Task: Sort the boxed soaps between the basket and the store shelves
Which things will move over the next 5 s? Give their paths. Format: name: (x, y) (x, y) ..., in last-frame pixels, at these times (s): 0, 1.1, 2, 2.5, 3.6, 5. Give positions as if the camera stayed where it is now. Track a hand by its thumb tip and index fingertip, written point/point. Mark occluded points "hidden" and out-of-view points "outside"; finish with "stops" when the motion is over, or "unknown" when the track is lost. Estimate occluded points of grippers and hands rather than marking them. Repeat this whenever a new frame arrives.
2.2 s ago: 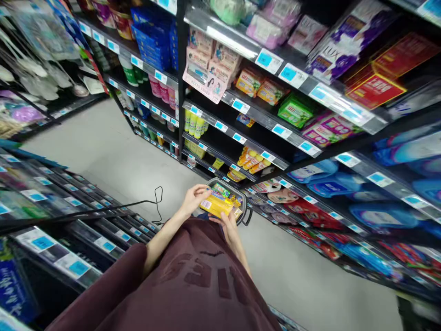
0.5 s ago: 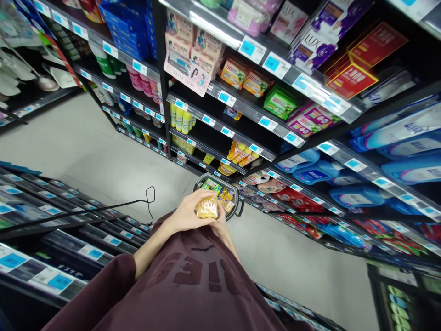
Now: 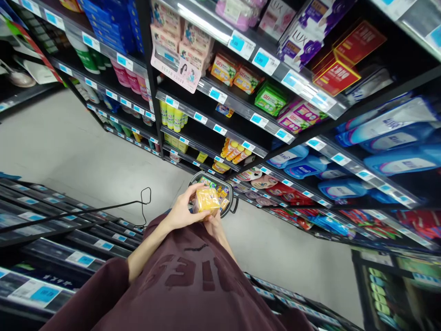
yellow and blue OMO soap pack: (207, 200) (204, 203) (205, 204) (202, 201) (202, 210) (188, 200)
left hand: (208, 213)/(204, 185) (205, 216)/(203, 190) (202, 196)/(201, 190) (201, 200)/(197, 184) (201, 193)/(203, 191) (178, 178)/(185, 188)
right hand: (208, 216)/(207, 199) (201, 221)/(205, 200) (214, 199)/(195, 203) (196, 213)/(199, 199) (207, 203)/(192, 222) (194, 209)/(192, 196)

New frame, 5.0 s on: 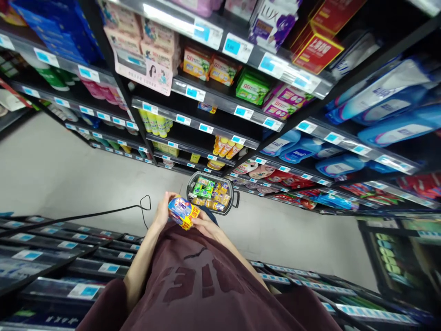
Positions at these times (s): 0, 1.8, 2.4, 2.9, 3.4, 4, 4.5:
yellow and blue OMO soap pack: (183, 212) (205, 118) (206, 112) stops
left hand: (168, 192)/(179, 199) (175, 198)/(183, 198) (176, 197)/(181, 197) (173, 198)/(179, 198) (176, 198)/(180, 198) (178, 203)/(182, 203) (188, 206)/(188, 205)
right hand: (191, 220)/(187, 206) (208, 119)/(212, 116) (209, 115)/(213, 111) (209, 115)/(211, 114) (208, 112)/(210, 112) (209, 165)/(210, 164) (215, 214)/(215, 217)

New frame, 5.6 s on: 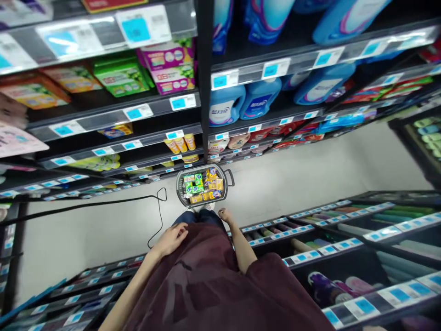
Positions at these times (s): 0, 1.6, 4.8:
left hand: (187, 229)/(190, 226) (188, 209)/(189, 210) unknown
right hand: (216, 209)/(218, 210) (210, 217)/(209, 217) unknown

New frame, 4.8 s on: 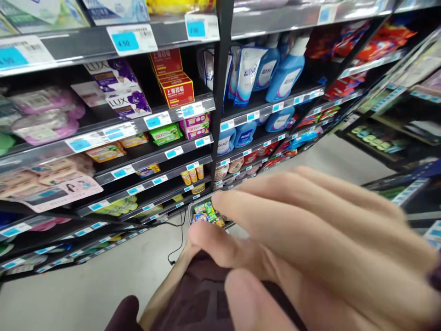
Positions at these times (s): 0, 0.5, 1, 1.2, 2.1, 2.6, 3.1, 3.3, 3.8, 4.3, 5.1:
yellow and blue OMO soap pack: hidden hidden (208, 244) (206, 235) (229, 239) (233, 241) (238, 239) stops

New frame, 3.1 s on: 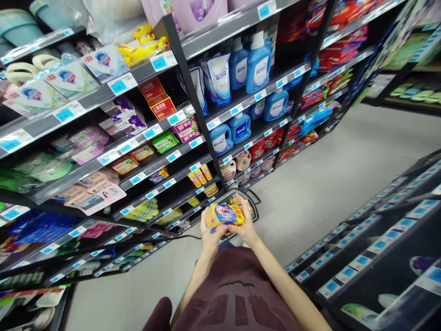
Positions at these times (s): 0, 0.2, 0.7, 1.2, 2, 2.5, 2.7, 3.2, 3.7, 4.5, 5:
yellow and blue OMO soap pack: (225, 215) (225, 215) (226, 214) (226, 214) (227, 215) (227, 214) (228, 214) (233, 216) (247, 213) (245, 207) (243, 206)
left hand: (225, 226)/(210, 210) (225, 225)/(211, 209) (225, 224)/(211, 208) (225, 223)/(212, 208) (226, 225)/(210, 209) (226, 223)/(211, 209) (228, 225)/(212, 209) (236, 237)/(220, 208) (240, 234)/(239, 216) (239, 232)/(234, 209) (239, 231)/(232, 206)
right hand: (225, 227)/(236, 196) (225, 225)/(236, 196) (225, 224)/(236, 196) (226, 224)/(235, 197) (226, 225)/(235, 197) (226, 224)/(236, 197) (227, 226)/(236, 196) (242, 226)/(237, 196) (260, 212)/(242, 194) (256, 208)/(244, 195) (255, 206)/(245, 196)

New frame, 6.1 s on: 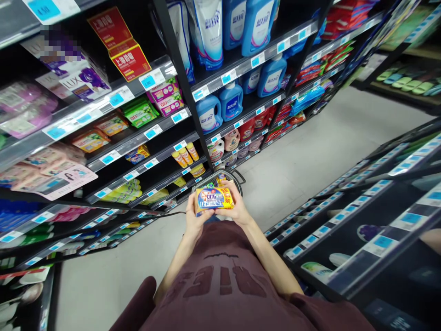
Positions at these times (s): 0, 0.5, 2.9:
yellow and blue OMO soap pack: (214, 199) (213, 196) (194, 211)
left hand: (213, 208)/(201, 193) (211, 204)/(200, 193) (190, 214)/(189, 208)
right hand: (215, 213)/(222, 183) (215, 206)/(220, 183) (196, 205)/(197, 208)

